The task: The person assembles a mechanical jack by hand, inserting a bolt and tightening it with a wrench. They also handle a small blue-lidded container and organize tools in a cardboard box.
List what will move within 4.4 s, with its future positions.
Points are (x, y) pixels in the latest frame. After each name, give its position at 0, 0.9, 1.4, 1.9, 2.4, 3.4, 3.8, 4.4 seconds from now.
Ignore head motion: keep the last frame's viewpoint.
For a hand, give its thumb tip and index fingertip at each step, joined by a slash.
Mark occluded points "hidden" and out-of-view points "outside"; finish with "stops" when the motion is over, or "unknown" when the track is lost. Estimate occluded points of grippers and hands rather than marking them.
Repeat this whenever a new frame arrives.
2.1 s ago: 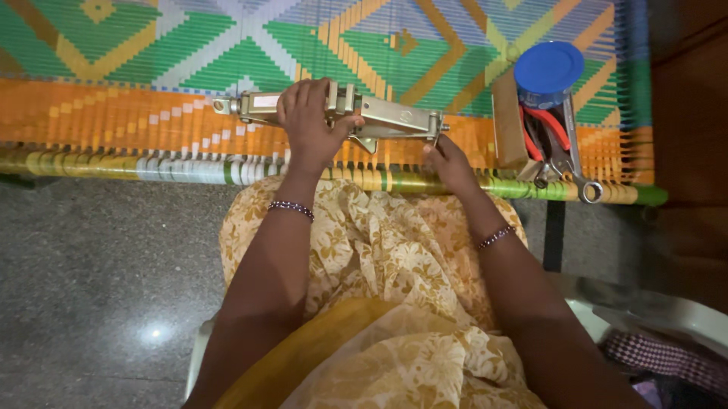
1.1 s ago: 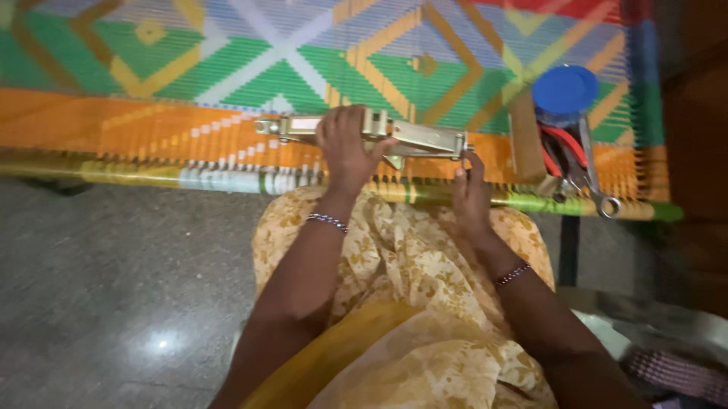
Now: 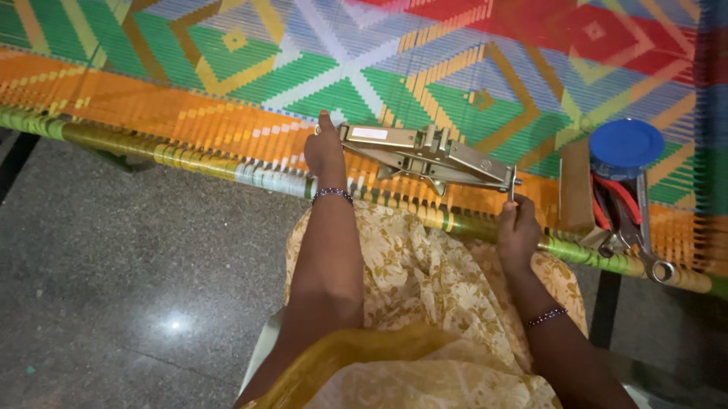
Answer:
small steel wrench: (512, 191) (506, 194) (498, 194) (503, 193) (506, 193) (498, 190) stops
left hand: (324, 112)/(324, 142) (318, 122)/(331, 125) (434, 128)/(427, 100) (446, 167)/(432, 118) (440, 168)/(425, 128) stops
right hand: (508, 202)/(513, 200) (498, 205)/(500, 197) (491, 207)/(492, 200) (499, 204)/(496, 197) (501, 206)/(510, 195) (492, 201)/(498, 195) stops

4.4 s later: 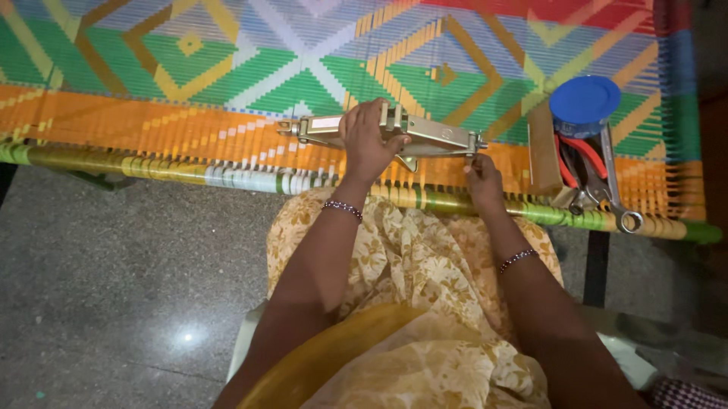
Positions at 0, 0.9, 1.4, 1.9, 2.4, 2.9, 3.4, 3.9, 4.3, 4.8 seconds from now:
left hand: (409, 140)/(383, 101) (409, 137)/(380, 98) (404, 137)/(379, 101) (404, 137)/(376, 101) (408, 139)/(381, 105) (406, 140)/(378, 106) (413, 147)/(385, 112) (413, 127)/(380, 102) (399, 111)/(380, 104) (399, 120)/(384, 111)
right hand: (466, 168)/(472, 159) (483, 162)/(470, 164) (479, 166)/(486, 154) (467, 170)/(474, 156) (465, 168)/(464, 157) (472, 168)/(479, 158) (484, 165)/(489, 162) (476, 158)/(470, 164) (463, 169)/(478, 155) (471, 168)/(474, 153)

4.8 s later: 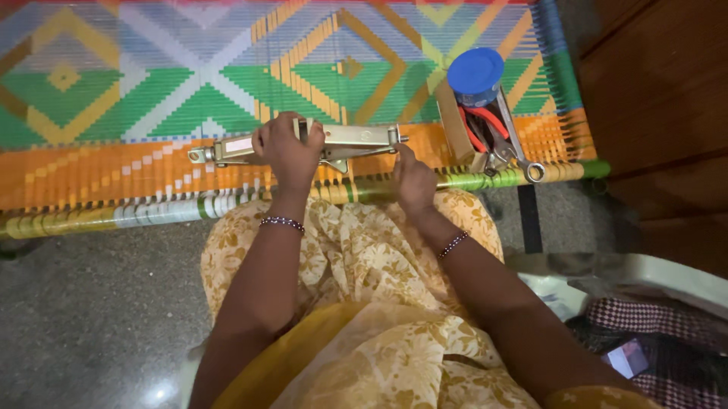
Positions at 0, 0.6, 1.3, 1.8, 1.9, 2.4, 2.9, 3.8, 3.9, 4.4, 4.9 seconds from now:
small steel wrench: (399, 143) (404, 148) (405, 147) (402, 149) (401, 149) (402, 151) (406, 159) (401, 159) (402, 155) (402, 150) (405, 149)
right hand: (398, 159)/(398, 145) (409, 156)/(405, 161) (404, 160)/(399, 163) (406, 155)/(397, 161) (404, 153)/(399, 158) (402, 156)/(408, 152) (408, 151)/(400, 159) (399, 157)/(393, 160) (404, 156)/(394, 163) (402, 155)/(397, 156) (401, 151)/(397, 145)

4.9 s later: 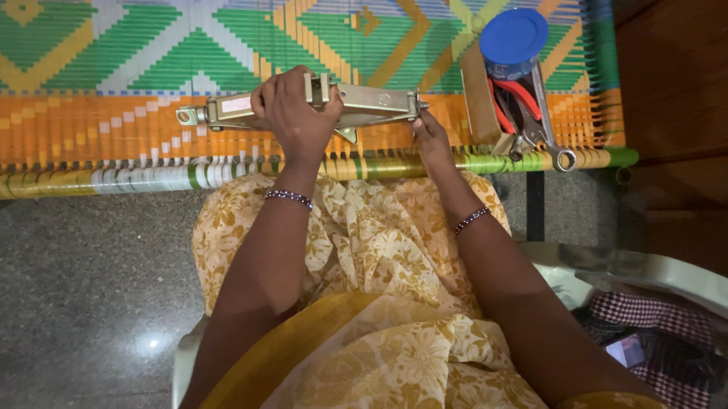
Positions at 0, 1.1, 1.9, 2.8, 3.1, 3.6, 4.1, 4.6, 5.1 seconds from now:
right hand: (415, 119)/(410, 112) (415, 120)/(412, 121) (422, 111)/(408, 131) (422, 120)/(408, 131) (423, 116)/(407, 128) (420, 115)/(406, 129) (414, 117)/(404, 127) (416, 115)/(418, 112) (418, 121)/(418, 122)

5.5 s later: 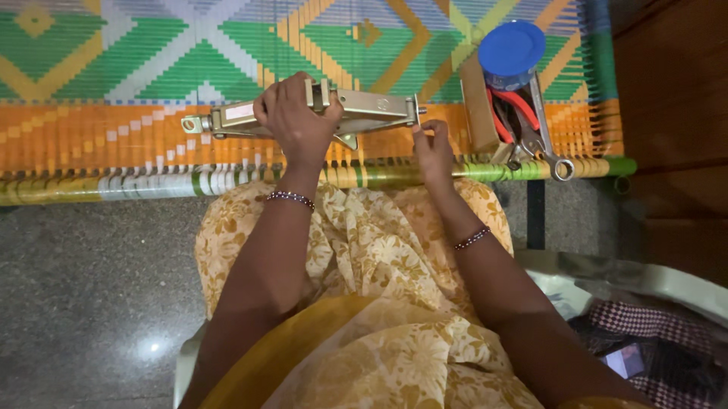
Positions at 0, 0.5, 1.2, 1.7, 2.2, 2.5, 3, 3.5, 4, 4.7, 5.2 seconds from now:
left hand: (331, 99)/(306, 79) (343, 103)/(316, 81) (340, 102)/(314, 81) (340, 101)/(315, 81) (346, 102)/(311, 79) (202, 97)/(180, 119) (194, 105)/(218, 124) (189, 119)/(207, 118) (186, 116)/(204, 107) (189, 111)/(206, 111) (322, 90)/(304, 74)
right hand: (415, 129)/(422, 129) (421, 130)/(432, 125) (420, 131)/(426, 133) (416, 134)/(423, 136) (412, 134)/(418, 131) (415, 133)/(415, 131) (416, 133)/(413, 131) (416, 131)/(411, 133) (416, 130)/(411, 132) (415, 131)/(410, 134) (406, 143)/(411, 128)

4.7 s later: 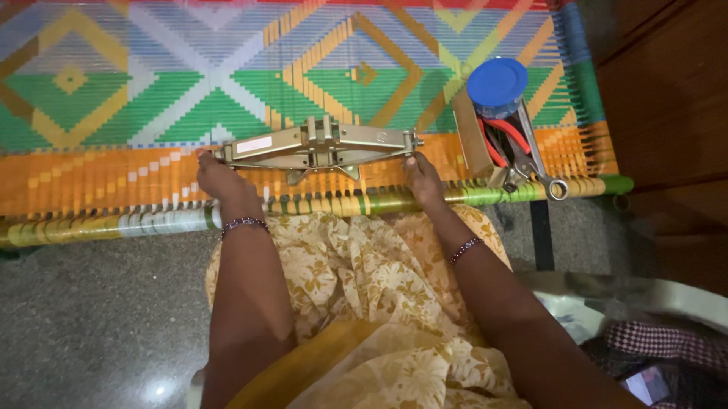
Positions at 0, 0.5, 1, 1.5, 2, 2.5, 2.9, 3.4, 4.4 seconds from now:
metal scissor jack: (318, 147) (313, 149) (311, 151) (309, 147) (308, 152) (309, 151) (308, 150) stops
small steel wrench: (413, 151) (414, 154) (412, 152) (406, 149) (403, 142) (409, 164) (408, 146) (405, 144) (397, 151)
left hand: (197, 152)/(214, 151) (318, 128)/(302, 114) (310, 122)/(297, 128) (288, 120)/(286, 127) (300, 129)/(291, 130) (307, 125)/(296, 127) (302, 121)/(293, 124) (296, 125)/(288, 127) (319, 155)/(311, 128)
right hand: (410, 159)/(405, 161) (403, 171)/(407, 155) (406, 165)/(412, 161) (402, 162)/(404, 150) (407, 164)/(410, 129) (437, 152)/(432, 124) (424, 143)/(413, 148) (423, 143)/(404, 142) (399, 161)/(401, 146)

